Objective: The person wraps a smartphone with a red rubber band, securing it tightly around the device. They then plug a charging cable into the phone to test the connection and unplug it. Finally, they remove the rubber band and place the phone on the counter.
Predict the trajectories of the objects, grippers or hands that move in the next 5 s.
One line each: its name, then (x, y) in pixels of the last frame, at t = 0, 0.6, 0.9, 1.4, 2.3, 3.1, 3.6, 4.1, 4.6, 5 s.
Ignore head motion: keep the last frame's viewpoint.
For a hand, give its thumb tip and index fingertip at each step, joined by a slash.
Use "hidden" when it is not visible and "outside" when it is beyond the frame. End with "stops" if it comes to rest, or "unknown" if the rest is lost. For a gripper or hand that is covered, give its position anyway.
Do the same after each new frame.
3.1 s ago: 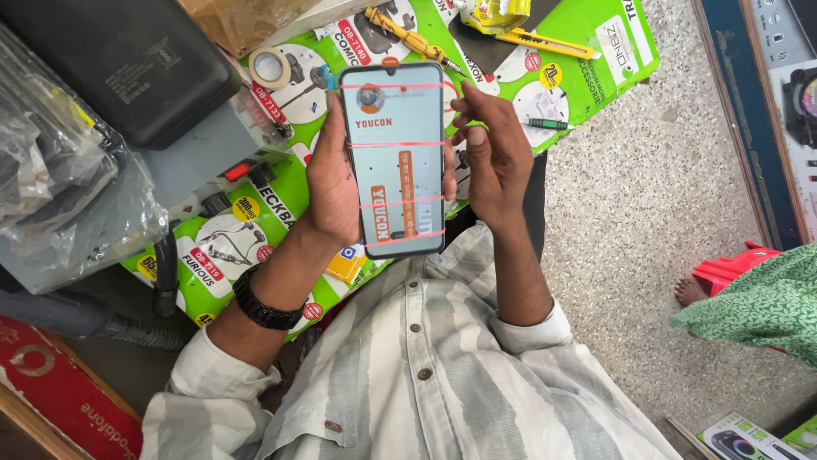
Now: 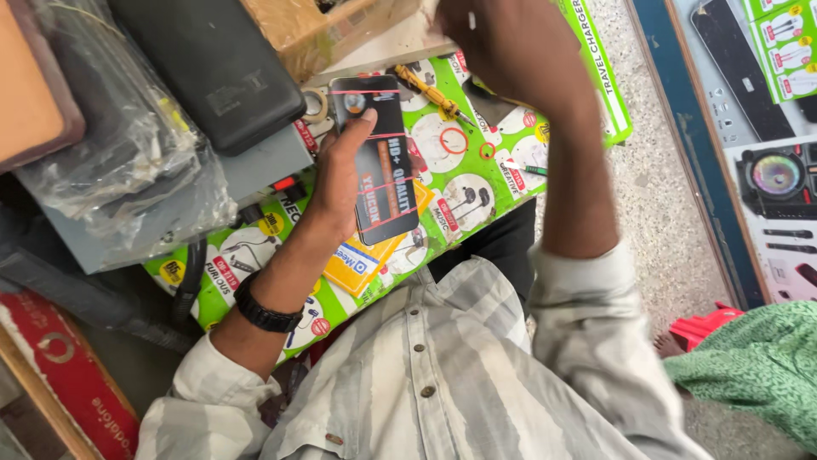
smartphone with printed screen film: (375, 158) (393, 156) (386, 152) (395, 159) (441, 195) (429, 173) (391, 153) (396, 155) (420, 184) (417, 176)
red rubber band: hidden (422, 139) (422, 143) (422, 147) (505, 175) (461, 175) (414, 151) (413, 150) (438, 184) (437, 176)
red rubber band: (486, 151) (486, 151) (486, 151) (486, 151) (486, 151) (486, 151) (486, 151) (490, 148) (464, 164) (459, 169)
left hand: (367, 112)/(395, 116) (408, 144)/(423, 137) (413, 140)/(418, 136) (421, 153)/(427, 143) (458, 199)/(466, 182) (442, 169)/(430, 147) (400, 129)/(395, 119) (375, 120)/(412, 114) (421, 167)/(452, 158) (391, 150)/(444, 151)
right hand: (451, 33)/(444, 30) (435, 138)/(429, 144) (431, 144)/(427, 151) (433, 148)/(428, 156) (535, 135)/(513, 107) (437, 243)/(425, 168) (425, 220)/(428, 156) (487, 158)/(491, 149) (482, 157)/(471, 162) (467, 157)/(457, 170)

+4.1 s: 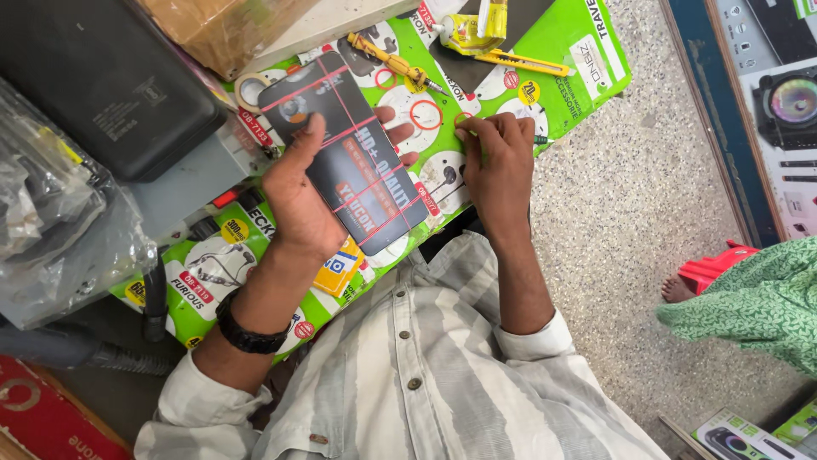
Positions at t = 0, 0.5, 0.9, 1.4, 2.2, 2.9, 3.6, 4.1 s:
smartphone with printed screen film: (346, 153) (379, 182) (371, 176) (364, 179) (404, 186) (381, 174) (412, 196) (383, 179)
red rubber band: (365, 144) (399, 179) (394, 172) (387, 176) hidden hidden hidden hidden
red rubber band: (462, 121) (432, 146) (424, 154) (459, 163) (440, 126) (418, 160) (431, 187) (399, 180)
left hand: (312, 118)/(359, 102) (375, 165)/(412, 145) (334, 152)/(400, 141) (272, 116)/(397, 121) (419, 175)/(399, 142) (388, 149)/(362, 124) (424, 180)/(404, 146) (396, 142)/(372, 116)
right hand: (460, 134)/(463, 123) (452, 135)/(441, 142) (433, 139)/(424, 155) (497, 147)/(471, 112) (436, 204)/(409, 103) (412, 231)/(402, 198) (419, 201)/(417, 158) (449, 167)/(444, 162)

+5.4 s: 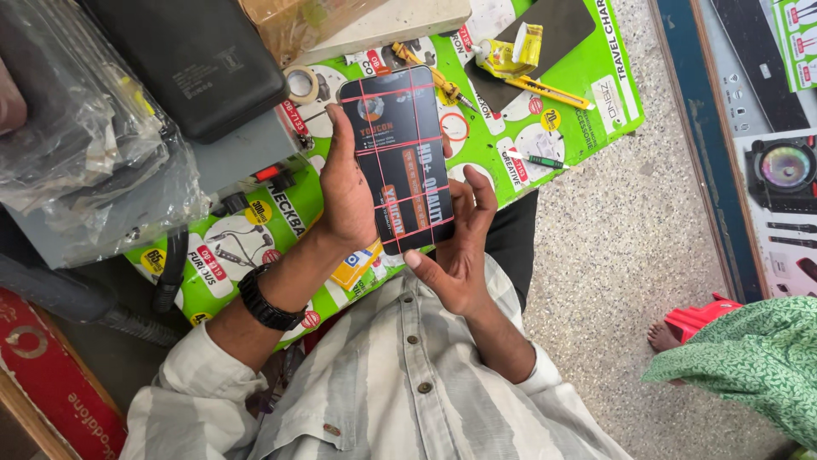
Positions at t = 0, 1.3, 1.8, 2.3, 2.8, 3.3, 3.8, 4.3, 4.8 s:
smartphone with printed screen film: (398, 160) (412, 155) (417, 158) (424, 159) stops
red rubber band: (423, 156) (428, 156) (433, 158) (442, 160) stops
red rubber band: (380, 164) (392, 155) (397, 156) (406, 157) stops
left hand: (323, 106)/(423, 103) (362, 113)/(430, 121) (395, 126)/(419, 111) (399, 179)/(431, 126) (399, 183)/(431, 128) (409, 181)/(431, 122) stops
right hand: (407, 254)/(473, 166) (414, 226)/(435, 145) (426, 232)/(439, 149) (429, 224)/(443, 149) (427, 227)/(443, 150) (435, 181)/(440, 147) (450, 183)/(446, 144) (428, 192)/(440, 149) (435, 192)/(437, 149)

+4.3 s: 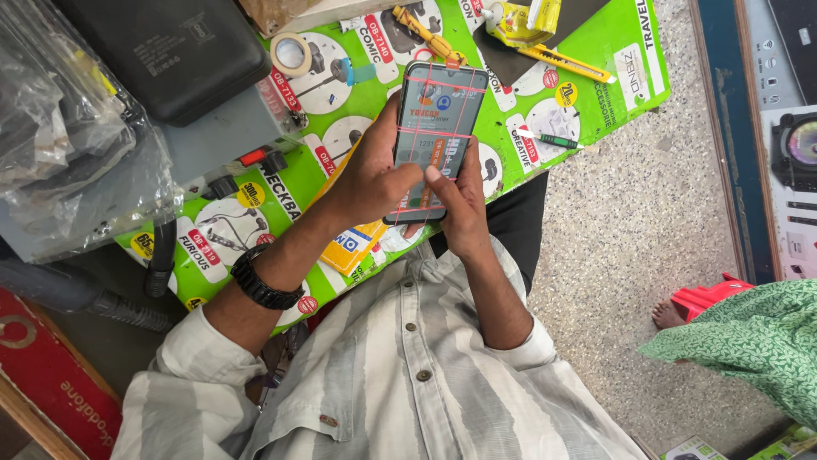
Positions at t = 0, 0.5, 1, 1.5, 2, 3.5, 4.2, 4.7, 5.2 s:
smartphone with printed screen film: (434, 143) (432, 142) (435, 143) (417, 136) (421, 137) (378, 159) (388, 153) (385, 148) (380, 144)
red rubber band: (453, 143) (451, 143) (456, 144) (434, 137) (438, 138) (391, 158) (402, 154) (401, 147) (396, 143)
red rubber band: (415, 141) (414, 139) (417, 140) (393, 136) (397, 136) hidden hidden (367, 149) (362, 146)
red charging cable: hidden hidden hidden hidden hidden (331, 389) (437, 326) (530, 270) (539, 254)
left hand: (414, 167)/(433, 89) (415, 166)/(433, 92) (418, 167)/(435, 91) (395, 127)/(415, 80) (400, 137)/(420, 81) (334, 118)/(405, 120) (331, 107)/(412, 114) (326, 103)/(412, 103) (319, 101)/(407, 105)
right hand: (434, 174)/(448, 127) (442, 174)/(445, 127) (436, 182)/(449, 131) (433, 221)/(436, 128) (411, 227)/(444, 135) (350, 325)/(334, 314) (365, 242)/(357, 213) (625, 199)/(637, 200) outside

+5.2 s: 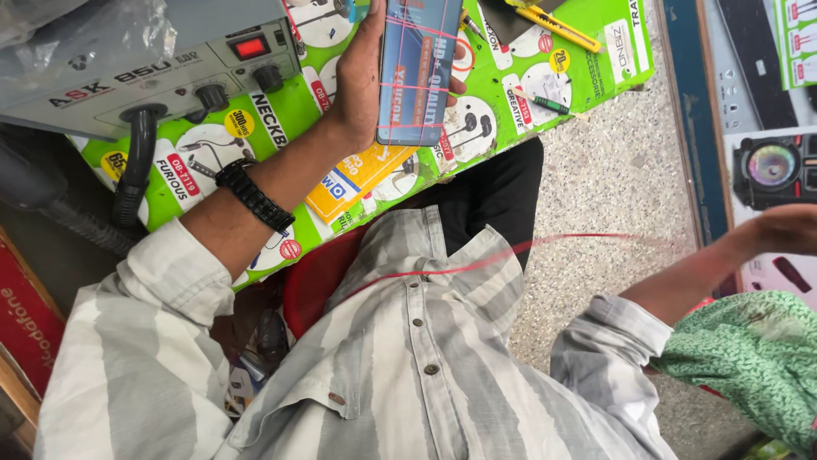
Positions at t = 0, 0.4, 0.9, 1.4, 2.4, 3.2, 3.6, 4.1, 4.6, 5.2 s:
smartphone with printed screen film: (417, 64) (428, 68) (417, 70) (418, 70) (420, 52) (413, 41) (417, 39) (422, 42) (445, 26) (443, 28)
red rubber band: (434, 65) (445, 69) (432, 71) (437, 71) (438, 53) (431, 39) (436, 38) (442, 42) (466, 28) (465, 30)
red rubber band: (398, 63) (408, 66) (397, 70) (398, 70) (399, 50) (394, 43) (397, 41) (404, 45) (422, 25) (419, 26)
red charging cable: (530, 243) (515, 240) (510, 231) (514, 229) (524, 192) (431, 163) (432, 161) (430, 157) (429, 163) (428, 164)
left hand: outside/(449, 31) outside/(457, 32) outside/(448, 32) outside/(448, 28) outside/(450, 15) outside outside outside/(455, 24) outside/(477, 25) outside/(475, 19)
right hand: outside (582, 191)/(557, 184) (510, 321)/(513, 294) (517, 344)/(549, 298) (522, 282)/(523, 267) (424, 163)/(439, 162) (422, 160)/(438, 160) stops

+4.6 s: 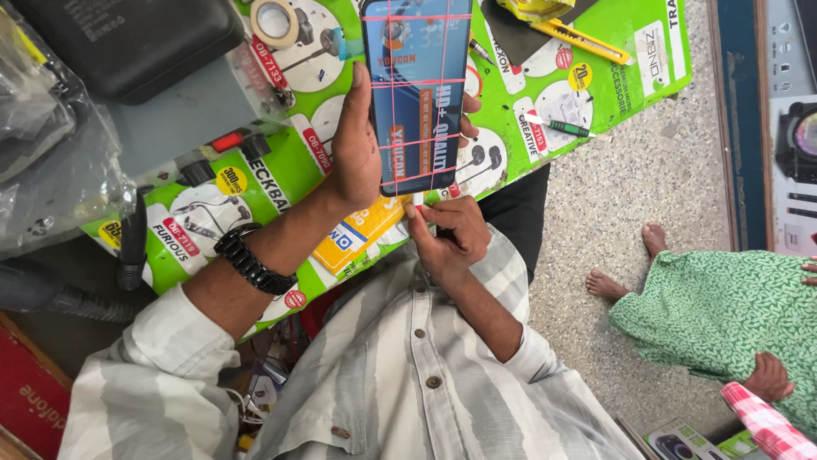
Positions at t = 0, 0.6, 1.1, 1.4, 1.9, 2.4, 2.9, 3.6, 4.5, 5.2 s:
left hand: (351, 68)/(454, 81) (349, 71)/(451, 75) (345, 69)/(447, 73) (344, 68)/(446, 72) (348, 67)/(447, 70) stops

